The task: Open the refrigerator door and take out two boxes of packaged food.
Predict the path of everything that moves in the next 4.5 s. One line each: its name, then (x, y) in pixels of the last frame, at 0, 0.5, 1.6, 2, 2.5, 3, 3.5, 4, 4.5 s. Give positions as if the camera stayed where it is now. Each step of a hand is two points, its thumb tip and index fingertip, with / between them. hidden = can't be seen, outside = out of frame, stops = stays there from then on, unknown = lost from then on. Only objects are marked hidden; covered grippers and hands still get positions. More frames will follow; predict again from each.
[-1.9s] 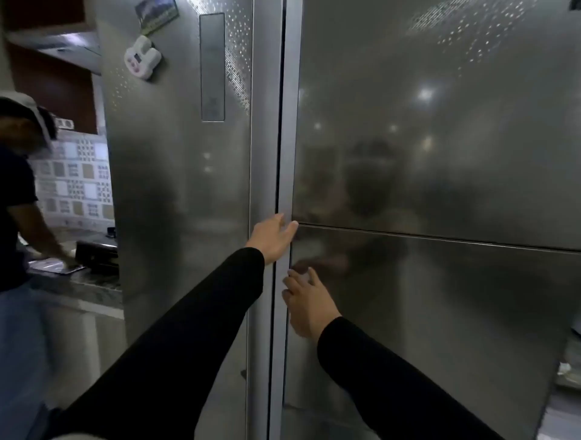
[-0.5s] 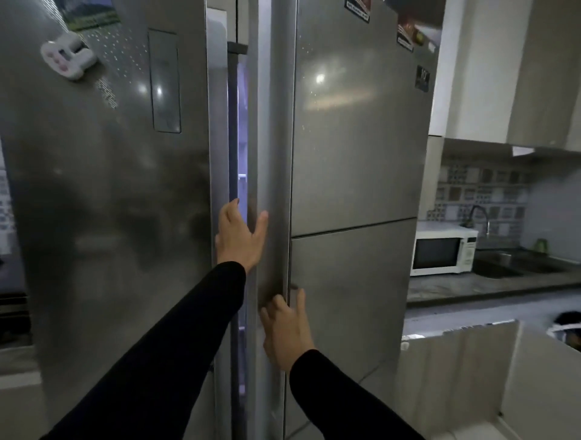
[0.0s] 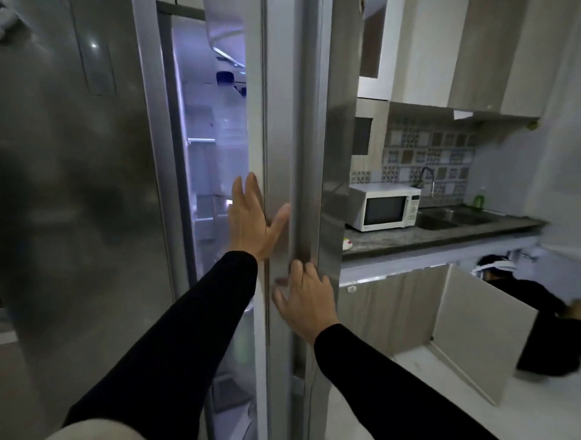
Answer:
stainless steel refrigerator door: (304, 227) (345, 243) (379, 250) (411, 248) stops
left hand: (284, 202)/(248, 173) (343, 223)/(339, 184) (402, 257)/(389, 216) (323, 245)/(306, 212) (219, 237)/(201, 214) (229, 213)/(214, 200) (229, 194)/(214, 195) (229, 188)/(230, 201) (238, 189)/(235, 200)
right hand: (272, 285)/(289, 275) (372, 268)/(410, 262) (440, 256)/(465, 245) (359, 244)/(378, 226) (274, 244)/(288, 231) (255, 211)/(264, 207) (253, 193)/(262, 193) (252, 185)/(263, 194) (245, 190)/(250, 194)

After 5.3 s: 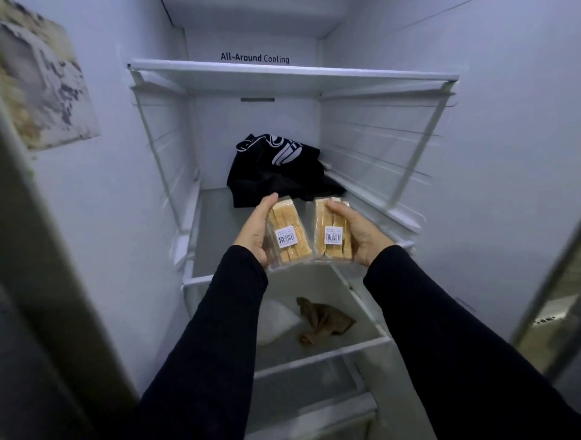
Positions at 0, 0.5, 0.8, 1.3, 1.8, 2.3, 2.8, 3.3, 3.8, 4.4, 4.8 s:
sandwich in clear plastic box: (287, 233) (301, 332) (354, 431) outside hidden hidden hidden hidden hidden outside outside
sandwich in clear plastic box: (333, 231) (399, 326) (493, 427) hidden hidden hidden hidden hidden hidden outside outside
left hand: (286, 196)/(292, 214) (309, 268)/(315, 293) (369, 353)/(365, 350) unknown
right hand: (322, 205)/(321, 220) (388, 279)/(377, 299) (485, 368)/(439, 371) unknown

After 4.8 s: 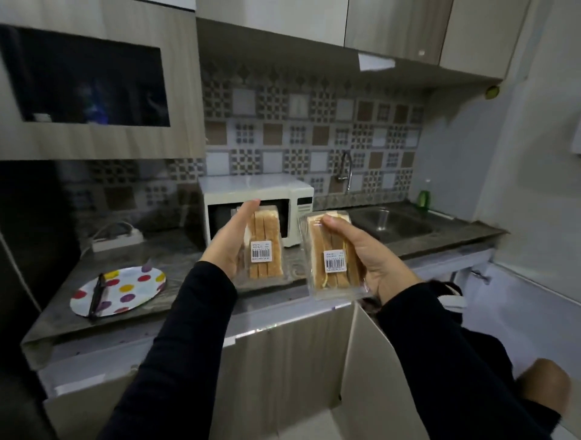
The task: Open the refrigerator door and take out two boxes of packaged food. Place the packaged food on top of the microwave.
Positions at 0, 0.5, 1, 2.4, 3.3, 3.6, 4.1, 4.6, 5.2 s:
sandwich in clear plastic box: (262, 245) (250, 201) (243, 175) stops
sandwich in clear plastic box: (333, 255) (294, 198) (274, 169) (263, 176) stops
left hand: (261, 201)/(273, 220) (251, 172)/(251, 185) (242, 152)/(238, 161) (237, 161)/(237, 173) (178, 187)/(174, 201) (113, 198)/(115, 214) outside unknown
right hand: (318, 221)/(312, 238) (286, 178)/(284, 188) (268, 155)/(268, 163) (260, 163)/(262, 173) (226, 173)/(225, 177) (180, 182)/(172, 188) (23, 238)/outside outside unknown

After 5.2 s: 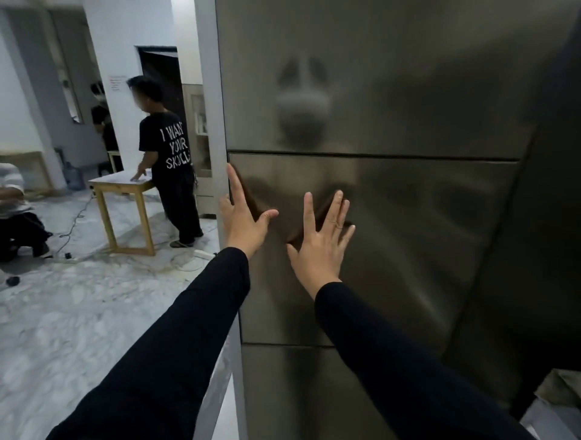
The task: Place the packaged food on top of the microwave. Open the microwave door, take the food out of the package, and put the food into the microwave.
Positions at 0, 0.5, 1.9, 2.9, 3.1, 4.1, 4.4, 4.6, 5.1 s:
stainless steel refrigerator door: (363, 227) (371, 208) (457, 216) (503, 239) (502, 237) (502, 237) (502, 237) hidden hidden
left hand: (275, 207)/(226, 162) (274, 187)/(253, 147) (358, 169)/(354, 141) (381, 176)/(381, 150) (380, 184)/(380, 167) (492, 230)/(511, 205) outside outside unknown
right hand: (287, 243)/(313, 191) (294, 220)/(306, 181) (366, 200)/(371, 169) (382, 196)/(391, 170) (376, 198)/(394, 175) (485, 296)/outside outside unknown

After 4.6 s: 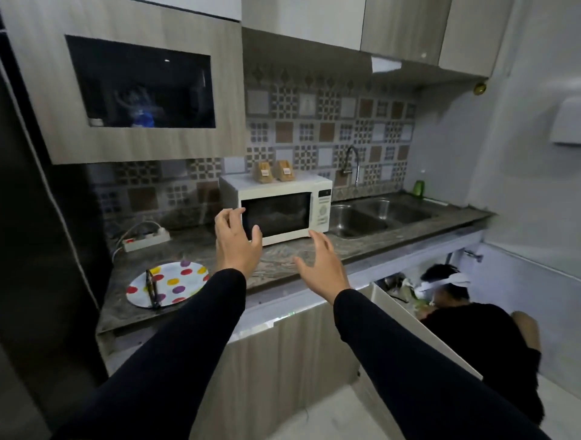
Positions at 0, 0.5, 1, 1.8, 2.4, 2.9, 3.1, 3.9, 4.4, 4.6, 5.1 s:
white microwave door with dark window: (276, 214) (276, 214) (276, 214) (276, 214) (273, 218) (280, 218) (280, 222) (264, 245) (246, 254) (243, 255) (240, 254)
left hand: (255, 224)/(243, 208) (295, 205)/(287, 194) (297, 197)/(290, 187) (287, 186)/(284, 181) (289, 186)/(284, 181) (294, 188)/(288, 186) (295, 191)/(289, 188) (275, 204)/(274, 200) (260, 208)/(256, 205) (256, 209)/(251, 206) (258, 194)/(251, 193)
right hand: (296, 255)/(310, 227) (323, 219)/(330, 203) (320, 209)/(322, 201) (310, 208)/(310, 205) (309, 209)/(310, 207) (311, 201)/(311, 201) (315, 198)/(315, 192) (288, 207)/(284, 216) (264, 212)/(260, 217) (259, 213)/(256, 220) (268, 202)/(270, 207)

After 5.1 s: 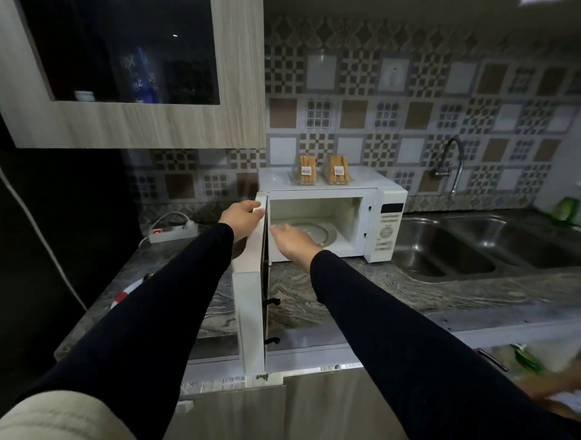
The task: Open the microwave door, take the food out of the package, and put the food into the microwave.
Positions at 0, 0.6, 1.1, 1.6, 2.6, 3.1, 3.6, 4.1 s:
sandwich in clear plastic box: (306, 170) (306, 170) (306, 170) (309, 170) (313, 173) (315, 187) (322, 217) (319, 266)
sandwich in clear plastic box: (338, 170) (338, 170) (338, 170) (337, 168) (344, 171) (354, 183) (363, 214) (361, 266)
white microwave door with dark window: (252, 277) (230, 278) (213, 279) stops
left hand: (264, 210)/(259, 205) (320, 165)/(311, 165) (314, 169)/(287, 169) (323, 172)/(287, 160) (327, 181)/(294, 159) (333, 195)/(295, 172) (340, 225)/(302, 199) (335, 275)/(301, 252)
right hand: (273, 226)/(283, 229) (337, 179)/(342, 180) (345, 170)/(356, 167) (327, 166)/(345, 168) (334, 177)/(350, 167) (342, 188)/(362, 179) (350, 217)/(372, 206) (349, 271)/(371, 259)

